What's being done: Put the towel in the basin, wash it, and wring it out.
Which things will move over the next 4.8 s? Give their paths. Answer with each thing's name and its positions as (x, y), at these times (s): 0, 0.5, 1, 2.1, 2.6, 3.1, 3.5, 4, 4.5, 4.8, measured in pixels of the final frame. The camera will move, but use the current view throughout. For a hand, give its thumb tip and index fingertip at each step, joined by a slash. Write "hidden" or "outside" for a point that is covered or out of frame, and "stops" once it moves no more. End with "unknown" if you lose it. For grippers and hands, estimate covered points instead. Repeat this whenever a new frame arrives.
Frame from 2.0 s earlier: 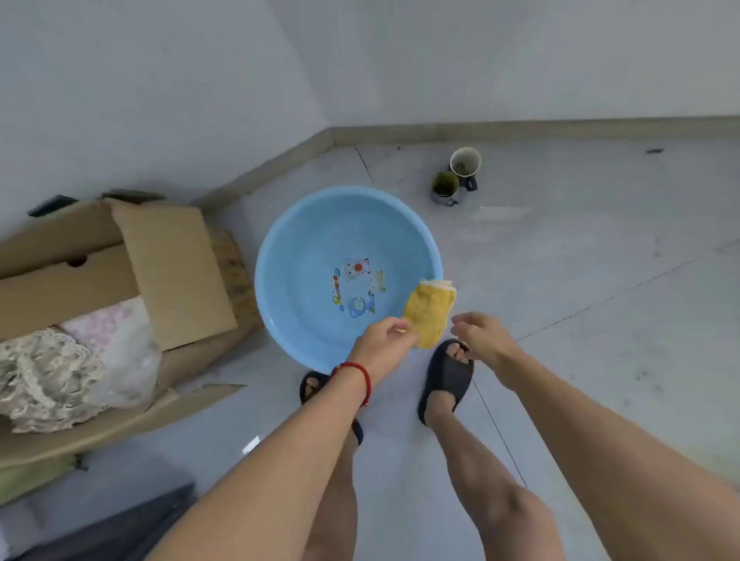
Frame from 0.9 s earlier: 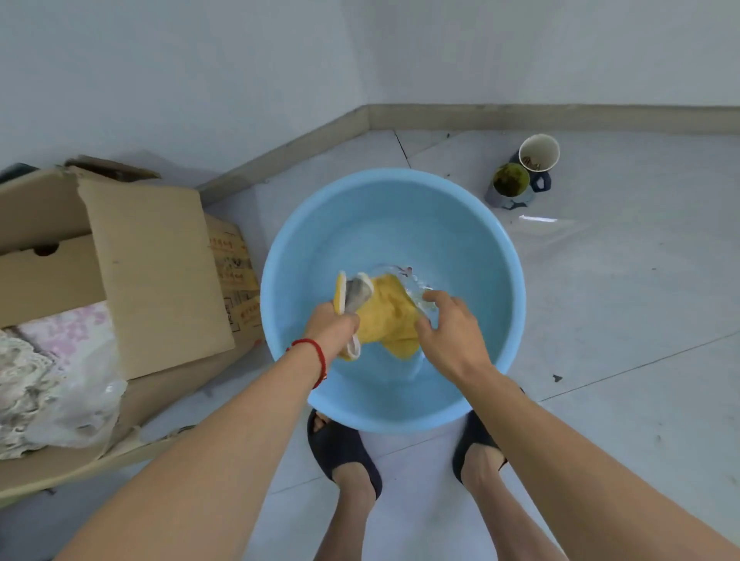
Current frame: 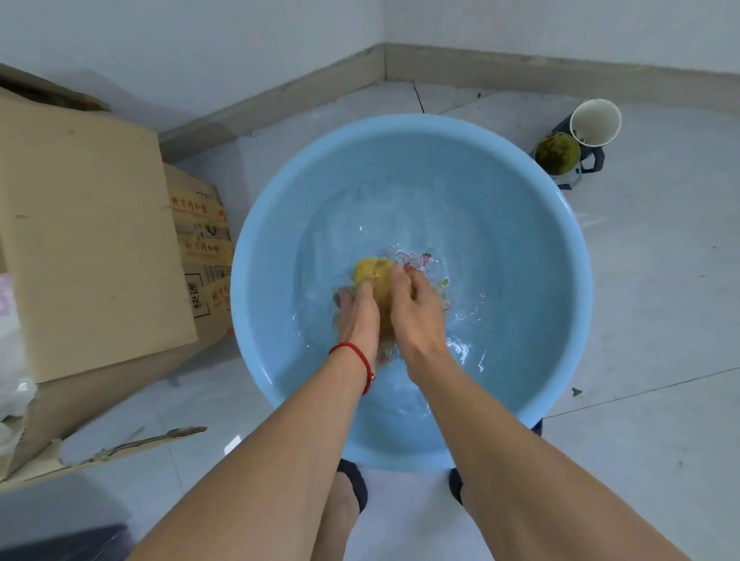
yellow towel: (380, 289) (410, 303) (400, 310) (409, 303) (435, 305) (419, 372) (500, 466) (432, 317) (433, 329) (524, 400)
left hand: (373, 274)/(369, 283) (371, 294)/(360, 297) (385, 267)/(399, 291) (380, 252)/(382, 277) (397, 215)/(430, 227) (387, 525)/(475, 278) (432, 370)/(497, 370) (374, 322)/(375, 306) (377, 368)/(402, 362) (395, 311)/(460, 297)
right hand: (392, 272)/(386, 282) (450, 268)/(460, 266) (409, 247)/(407, 279) (431, 248)/(426, 271) (421, 333)/(434, 239) (484, 398)/(419, 268) (480, 223)/(329, 347) (427, 344)/(443, 316) (450, 394)/(440, 312) (551, 261)/(371, 384)

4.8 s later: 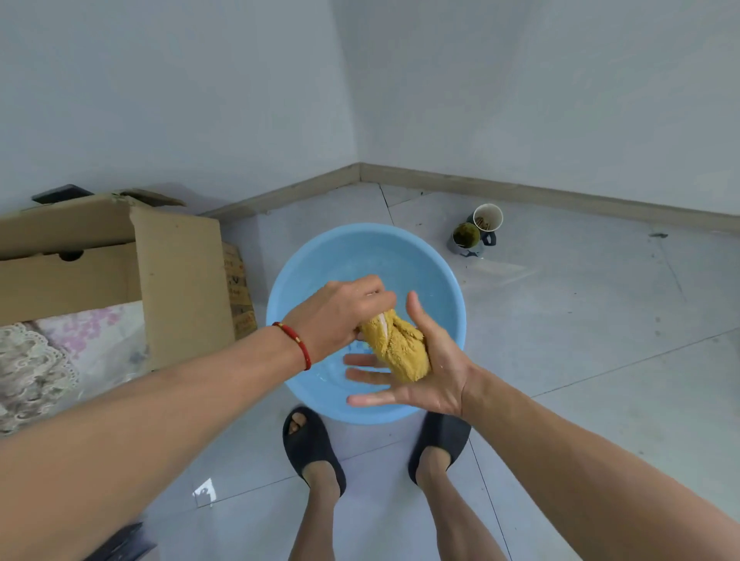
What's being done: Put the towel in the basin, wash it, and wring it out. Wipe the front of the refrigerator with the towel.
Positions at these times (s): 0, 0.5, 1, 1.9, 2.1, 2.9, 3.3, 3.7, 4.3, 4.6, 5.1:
yellow towel: (398, 345) (378, 343) (377, 348) (383, 338) (375, 335) (352, 331) hidden hidden hidden hidden hidden
left hand: (356, 318)/(379, 311) (360, 352)/(357, 345) (355, 349)/(361, 342) (368, 340)/(368, 336) (368, 351)/(359, 347) (311, 360)/(332, 276) unknown
right hand: (394, 298)/(347, 342) (382, 348)/(381, 332) (374, 383)/(387, 353) (392, 337)/(383, 322) (388, 330)/(380, 312) (375, 331)/(367, 363) unknown

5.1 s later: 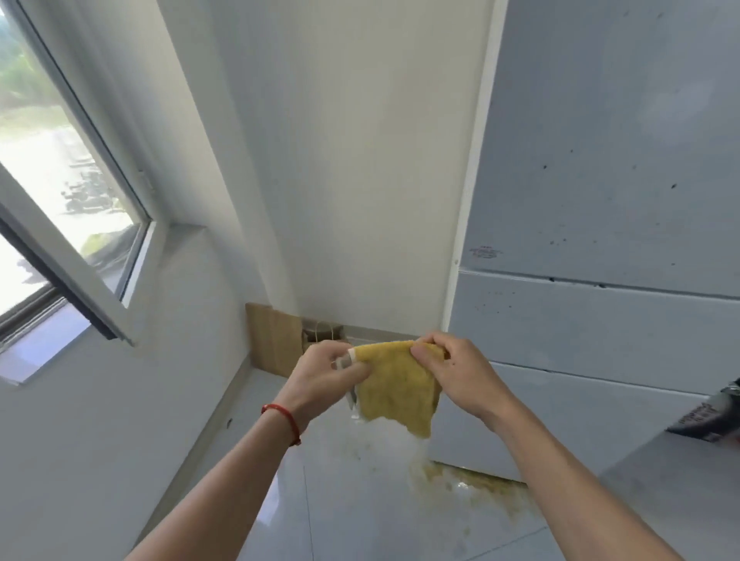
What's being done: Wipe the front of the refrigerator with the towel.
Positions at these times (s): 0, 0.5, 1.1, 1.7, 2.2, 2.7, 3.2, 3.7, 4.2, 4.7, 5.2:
yellow towel: (394, 384) (419, 296) (664, 39) outside outside outside outside hidden outside outside outside
left hand: (370, 367)/(359, 377) (407, 238)/(392, 258) outside outside outside outside outside outside outside outside outside
right hand: (410, 342)/(410, 351) (462, 270)/(472, 240) outside outside outside outside unknown

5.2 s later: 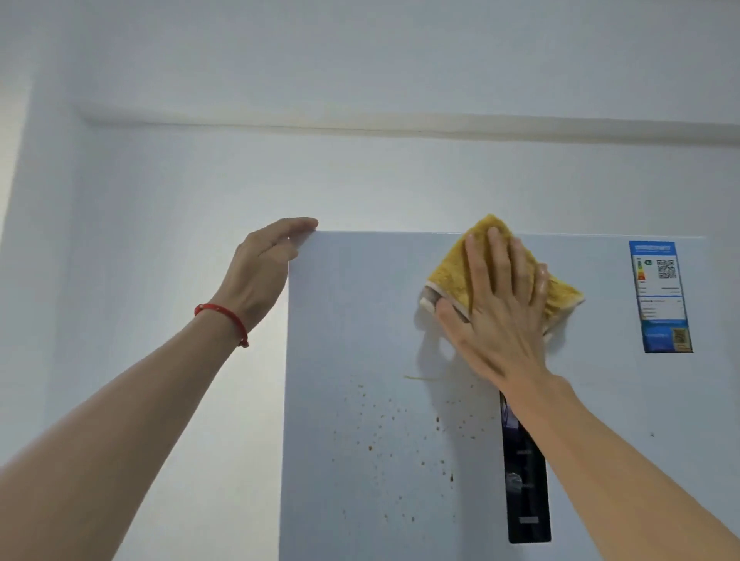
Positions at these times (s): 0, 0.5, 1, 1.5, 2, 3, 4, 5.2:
yellow towel: (499, 283) (372, 331) (348, 361) (434, 392) (449, 420) (328, 520) (471, 367) (668, 431)
left hand: (290, 254)/(320, 227) (288, 255)/(299, 222) (242, 391)/(267, 351) (254, 425)/(282, 393) (312, 504)/(339, 452) outside (390, 300)/(398, 268) (535, 378)/(543, 351)
right hand: (444, 298)/(477, 240) (336, 373)/(331, 309) (294, 384)/(315, 324) (384, 386)/(425, 340) (399, 446)/(413, 383) (294, 560)/(276, 495) (422, 383)/(447, 324) (619, 408)/(676, 382)

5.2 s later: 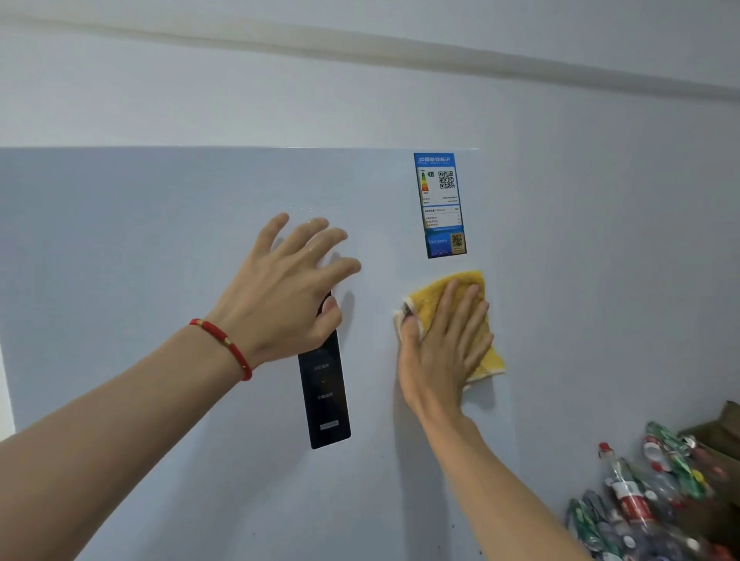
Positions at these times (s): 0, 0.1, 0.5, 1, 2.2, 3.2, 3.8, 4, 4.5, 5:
yellow towel: (451, 326) (402, 324) (486, 364) (418, 396) (438, 404) (509, 545) outside outside (378, 462) (359, 487)
left hand: (326, 299)/(342, 273) (338, 307)/(355, 274) (303, 347)/(327, 308) (267, 458)/(289, 410) (310, 453)/(330, 408) (319, 484)/(352, 440) (314, 514)/(346, 470) (275, 522)/(318, 489) (223, 535)/(254, 486) (217, 549)/(238, 493)
right hand: (415, 314)/(460, 284) (356, 337)/(391, 287) (453, 348)/(497, 321) (381, 424)/(397, 364) (404, 409)/(442, 364) (491, 501)/(536, 496) (483, 528)/(531, 522) (458, 548)/outside (341, 493)/(341, 439) (354, 510)/(324, 476)

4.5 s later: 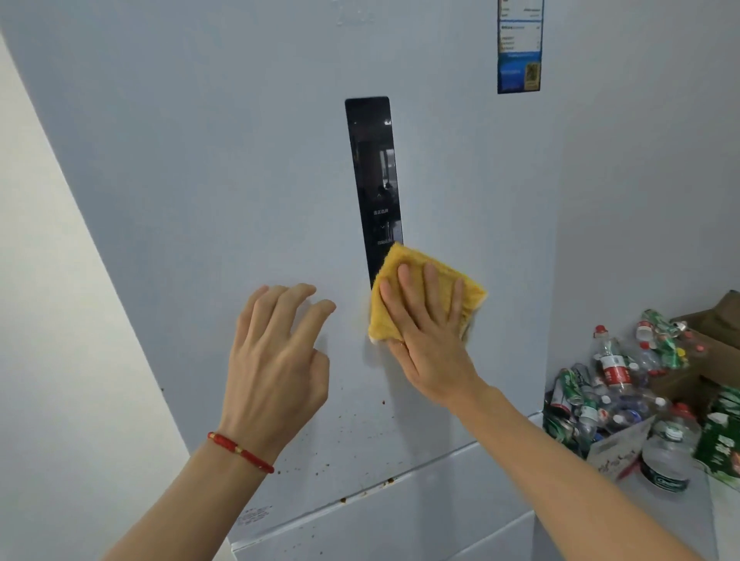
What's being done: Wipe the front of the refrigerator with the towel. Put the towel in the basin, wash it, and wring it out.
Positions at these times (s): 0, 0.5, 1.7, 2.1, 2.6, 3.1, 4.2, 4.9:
yellow towel: (424, 300) (407, 320) (378, 413) (331, 279) (388, 476) outside hidden hidden
left hand: (296, 345)/(317, 310) (292, 355)/(303, 316) (195, 423)/(163, 369) (246, 464)/(220, 414) outside/(275, 529) outside unknown
right hand: (389, 326)/(391, 279) (400, 339)/(375, 309) (399, 410)/(352, 420) (322, 302)/(295, 271) (399, 504)/(357, 488) outside unknown

